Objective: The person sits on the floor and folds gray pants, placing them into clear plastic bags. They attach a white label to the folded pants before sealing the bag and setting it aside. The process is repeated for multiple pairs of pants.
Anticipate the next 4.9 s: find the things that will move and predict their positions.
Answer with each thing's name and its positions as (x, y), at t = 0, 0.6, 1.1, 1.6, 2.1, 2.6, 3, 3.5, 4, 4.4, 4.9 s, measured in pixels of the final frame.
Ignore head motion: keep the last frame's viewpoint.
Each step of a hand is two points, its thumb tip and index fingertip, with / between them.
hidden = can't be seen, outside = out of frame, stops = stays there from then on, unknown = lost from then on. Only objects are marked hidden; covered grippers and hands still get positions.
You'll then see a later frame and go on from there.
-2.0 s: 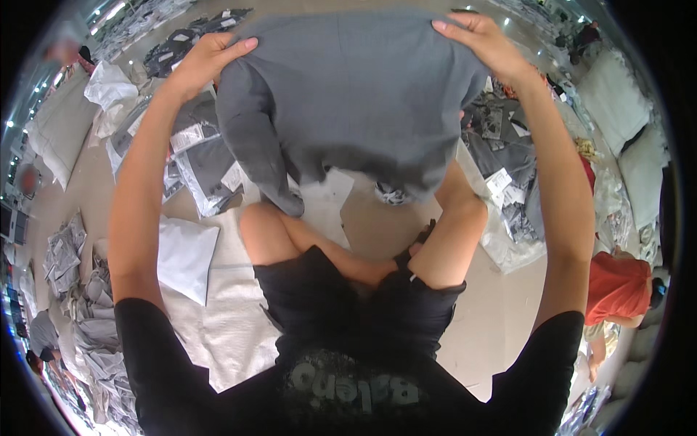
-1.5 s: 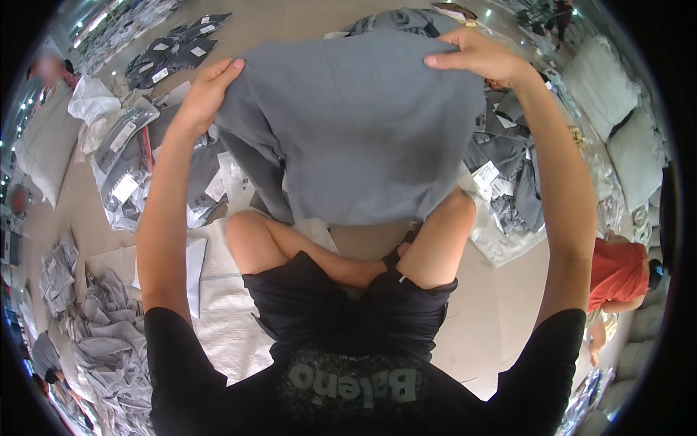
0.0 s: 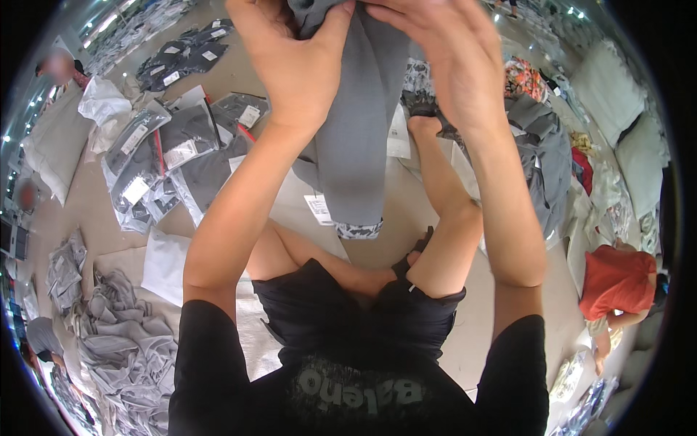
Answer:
gray garment with patterned cuffs: (354, 109) (355, 164) (362, 167) (365, 170) (367, 171) (367, 205) (367, 207) (377, 187) (372, 190) (369, 188) (380, 187)
left hand: (355, 6)/outside (333, 75)/(305, 64) (380, 198)/(380, 184) (381, 196)/(379, 180) (370, 183)/(370, 168) (340, 195)/(340, 200) (354, 211)/(336, 212) (353, 178)/(356, 185) (359, 215)/(350, 206) (355, 210)/(351, 209) (340, 177)/(333, 177)
right hand: (478, 16)/outside (394, 170)/(380, 180) (392, 183)/(400, 187) (371, 118)/(378, 123) (400, 157)/(396, 144) (386, 173)/(395, 158) (374, 194)/(382, 171) (384, 203)/(382, 179) (391, 195)/(389, 183) stops

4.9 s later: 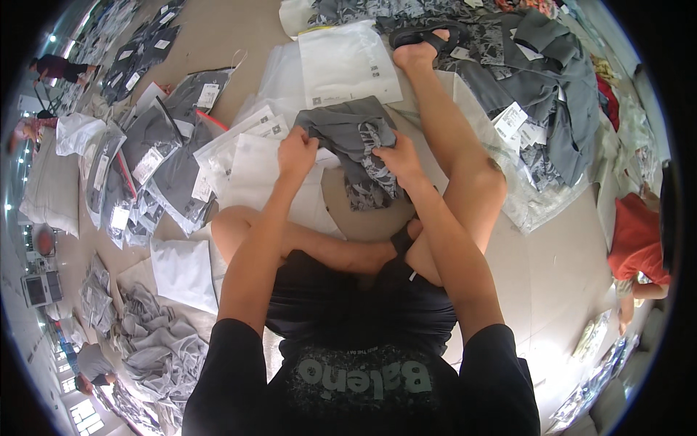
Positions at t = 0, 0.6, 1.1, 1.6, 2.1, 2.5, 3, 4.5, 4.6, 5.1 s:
gray garment with patterned cuffs: (354, 144) (344, 145) (353, 158) (345, 160) (346, 163) (345, 152) (372, 123) (437, 137) (413, 142) (329, 214)
clear bag with yellow zipper: (346, 65) (346, 65) (346, 65) (346, 65) (346, 65) (346, 65) (346, 65) (289, 158) (284, 156) (273, 138)
left hand: (304, 144)/(296, 146) (313, 175)/(296, 158) (310, 155)/(299, 158) (316, 164)/(294, 164) (323, 166)/(312, 165) (353, 169)/(334, 161) (321, 130)/(319, 128) (330, 200)/(325, 194) (321, 192)/(318, 188) (278, 169)/(281, 164)
right hand: (367, 152)/(365, 136) (357, 174)/(343, 147) (325, 180)/(316, 163) (361, 146)/(375, 136) (358, 158)/(363, 149) (337, 160)/(346, 153) (374, 117)/(379, 115) (447, 150)/(434, 138) (423, 146)/(413, 135) (345, 218)/(335, 201)

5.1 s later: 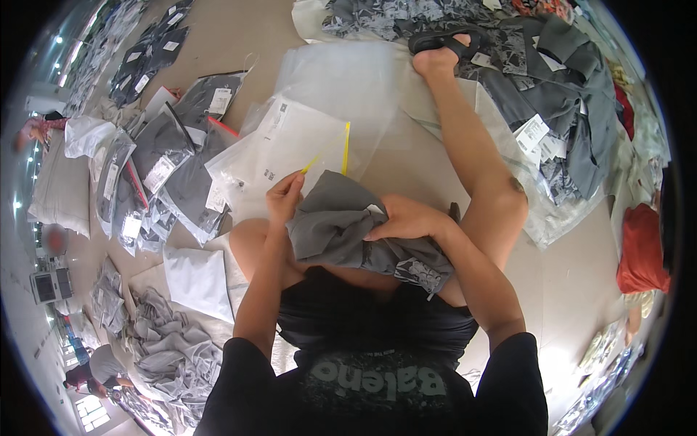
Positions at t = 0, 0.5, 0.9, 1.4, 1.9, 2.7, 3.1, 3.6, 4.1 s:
gray garment with patterned cuffs: (354, 231) (355, 201) (363, 177) (378, 162) (365, 140) (357, 144) (349, 129) stops
clear bag with yellow zipper: (296, 147) (308, 161) (349, 134) (365, 152) (361, 149) (353, 144) (347, 130) (345, 134) (347, 137)
left hand: (301, 179)/(304, 174) (350, 198)/(356, 186) (348, 206)/(353, 187) (355, 232)/(347, 226) (354, 224)/(347, 217) (347, 216)/(344, 214) (330, 201)/(326, 199) (388, 190)/(388, 179) (398, 190)/(399, 186)
right hand: (370, 237)/(360, 217) (363, 212)/(373, 201) (365, 179)/(371, 170) (384, 160)/(397, 165) (356, 149)/(388, 136) (353, 190)/(349, 165) (351, 171)/(354, 143) (409, 167)/(416, 174) (414, 181)/(417, 186)

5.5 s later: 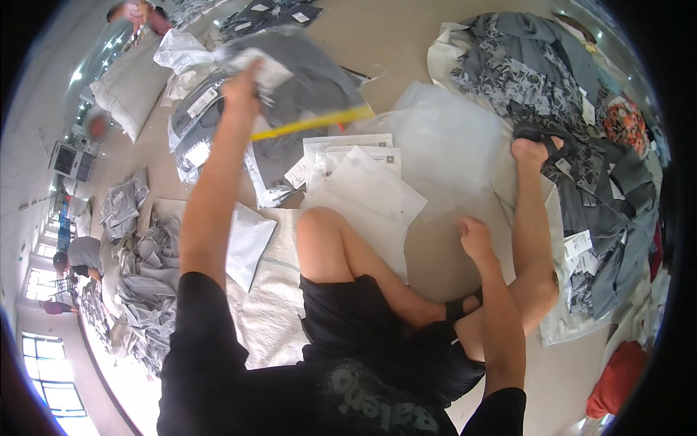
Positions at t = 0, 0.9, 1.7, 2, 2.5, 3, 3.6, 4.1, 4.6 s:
gray garment with patterned cuffs: (292, 82) (219, 98) stops
clear bag with yellow zipper: (292, 85) (219, 98) stops
stack of empty plastic zip bags: (359, 202) (393, 188) (422, 191) stops
clear bag with red zipper: hidden hidden (368, 177) (400, 182) (400, 182) (400, 182) hidden hidden hidden
gray garment with patterned cuffs: (621, 202) (621, 202) (621, 202) (618, 198) (638, 172) (406, 180) (399, 151) (408, 179) (400, 176)
left hand: (260, 59)/(257, 66) (356, 166)/(350, 164) (399, 232)/(405, 223) (437, 107)/(435, 103) (435, 182)/(431, 191) (405, 191)/(396, 183) (354, 79)/(348, 81) (369, 187)/(368, 181) (352, 233)/(338, 225)
right hand: (467, 230)/(459, 221) (430, 224)/(440, 206) (614, 206)/(629, 200) (641, 213)/(646, 215) (625, 139)/(622, 127) (411, 281)/(406, 278) (476, 188)/(466, 190) (389, 307)/(385, 304) (398, 245)/(387, 206)

